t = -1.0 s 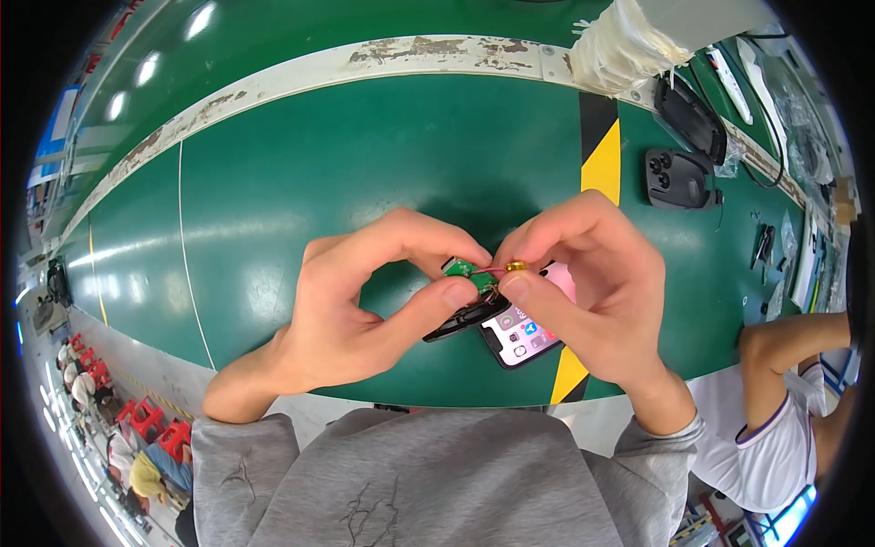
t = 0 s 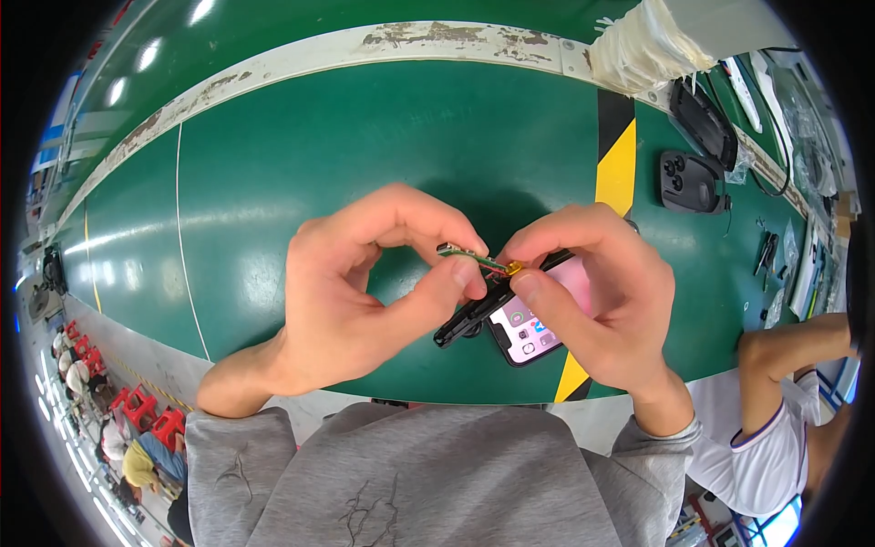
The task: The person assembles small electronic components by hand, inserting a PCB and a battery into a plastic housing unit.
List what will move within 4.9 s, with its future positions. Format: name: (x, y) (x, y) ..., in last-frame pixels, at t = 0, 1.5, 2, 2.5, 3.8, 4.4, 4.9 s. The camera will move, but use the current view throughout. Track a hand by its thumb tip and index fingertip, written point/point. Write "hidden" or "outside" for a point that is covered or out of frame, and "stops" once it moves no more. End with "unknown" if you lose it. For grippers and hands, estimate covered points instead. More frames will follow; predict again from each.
black plastic earpiece housing: (474, 313) (484, 256) (482, 278) (497, 289) (502, 300) (499, 307) (514, 356)
small green circuit board with wired battery: (474, 258) (552, 246) (524, 278) (509, 296) (508, 305) (502, 314) (518, 363)
left hand: (453, 269)/(467, 243) (477, 276)/(485, 239) (489, 299)/(495, 255) (484, 301)/(498, 265) (478, 307)/(493, 269) (469, 304)/(489, 276) (486, 347)/(510, 322)
right hand: (525, 288)/(522, 255) (550, 259)/(568, 216) (535, 289)/(539, 275) (526, 294)/(526, 285) (524, 301)/(526, 290) (518, 310)/(529, 295) (527, 374)/(536, 305)

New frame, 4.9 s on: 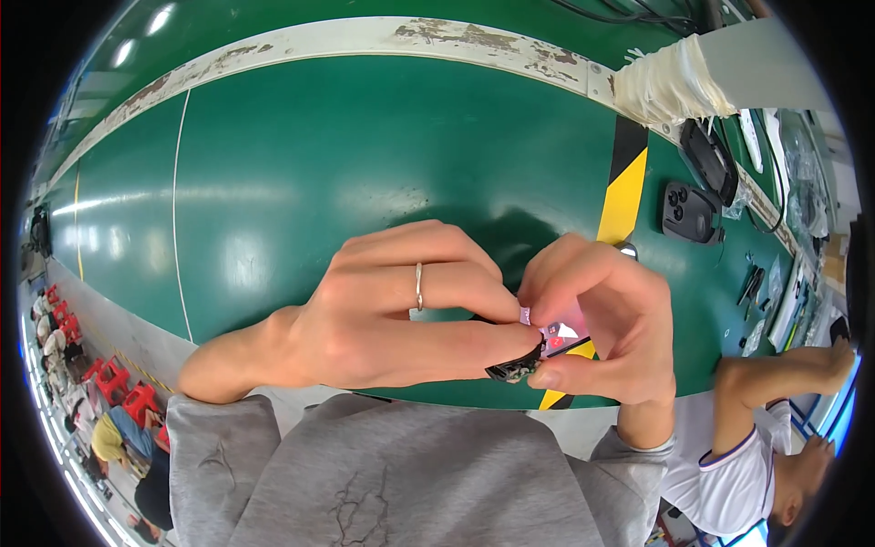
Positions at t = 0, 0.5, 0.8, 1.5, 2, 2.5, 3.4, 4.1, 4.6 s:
black plastic earpiece housing: (517, 365) (521, 369) (523, 367) (558, 280) (625, 190) (611, 185) (683, 245) (679, 264) (680, 270)
left hand: (488, 354)/(517, 332) (497, 365)/(519, 345) (494, 358)/(508, 344) (516, 295)/(529, 247) (593, 155)/(592, 140) (580, 155)/(571, 133) (662, 289)/(700, 236) (654, 307)/(700, 272) (655, 313)/(704, 292)
right hand: (528, 383)/(544, 318) (528, 387)/(541, 327) (526, 387)/(539, 329) (565, 313)/(582, 272) (627, 204)/(645, 192) (616, 204)/(642, 201) (642, 278)/(687, 271) (629, 304)/(686, 297) (630, 308)/(688, 295)

